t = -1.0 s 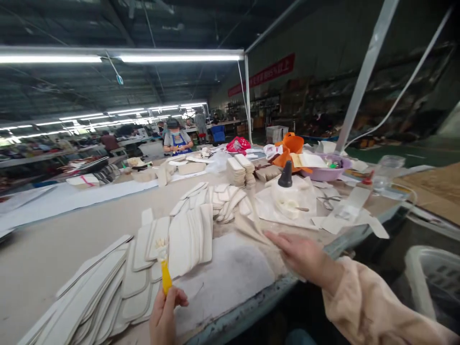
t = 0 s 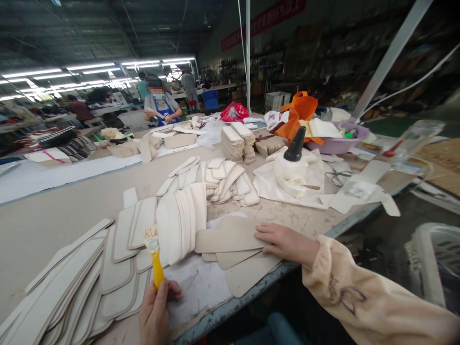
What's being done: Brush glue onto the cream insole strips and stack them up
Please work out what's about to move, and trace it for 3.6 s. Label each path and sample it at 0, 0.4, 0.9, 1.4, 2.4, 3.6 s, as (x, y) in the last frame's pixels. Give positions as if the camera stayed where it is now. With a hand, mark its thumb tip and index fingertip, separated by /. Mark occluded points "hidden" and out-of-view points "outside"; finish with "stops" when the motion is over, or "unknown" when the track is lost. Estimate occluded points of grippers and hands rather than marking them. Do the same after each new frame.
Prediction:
stack of beige insole strips: (241, 249) (250, 239) (249, 251) (244, 253) (249, 245) (244, 249)
right hand: (265, 248)/(255, 238) (279, 210)/(273, 210) (273, 251)/(262, 220) (263, 244)/(259, 228) (256, 210)/(255, 211) (261, 230)/(255, 234)

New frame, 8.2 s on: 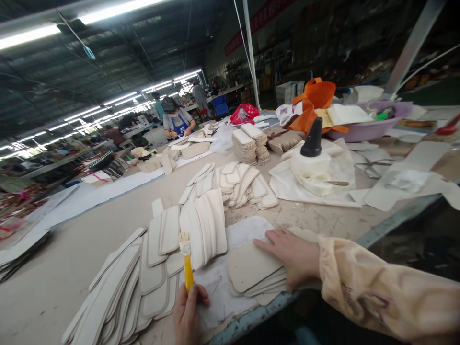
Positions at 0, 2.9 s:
stack of beige insole strips: (264, 265) (280, 251)
left hand: (195, 285)/(201, 293) (203, 287)/(207, 282)
right hand: (290, 288)/(255, 241) (324, 231)/(317, 217)

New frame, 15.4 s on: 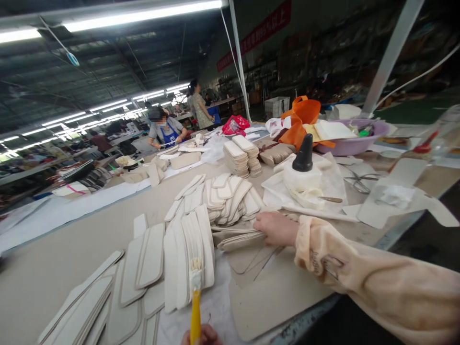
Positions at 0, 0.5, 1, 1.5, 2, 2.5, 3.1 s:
yellow-handled glue brush: hidden hidden (179, 315) (209, 290) (213, 286) stops
stack of beige insole strips: (266, 264) (275, 265) (296, 277) (270, 282) (273, 279) (276, 276) (278, 270)
right hand: (267, 242)/(259, 232) (287, 238)/(275, 235) (339, 295)/(311, 268) (294, 306)/(264, 279) (284, 330)/(248, 270) (274, 256)/(261, 228) (281, 215)/(286, 216)

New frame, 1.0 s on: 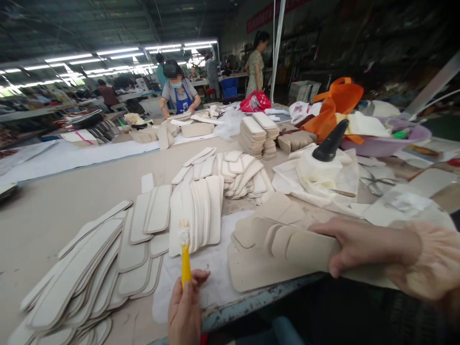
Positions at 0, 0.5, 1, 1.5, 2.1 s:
yellow-handled glue brush: (185, 255) (212, 243) (216, 240) stops
stack of beige insole strips: (295, 247) (269, 248) (272, 245) (276, 243) (276, 241)
left hand: (190, 282)/(196, 284) (219, 265)/(220, 253) (224, 260)/(228, 265) unknown
right hand: (333, 266)/(311, 242) (288, 268)/(262, 245) (274, 283)/(250, 234) (277, 228)/(269, 203) (291, 195)/(294, 198)

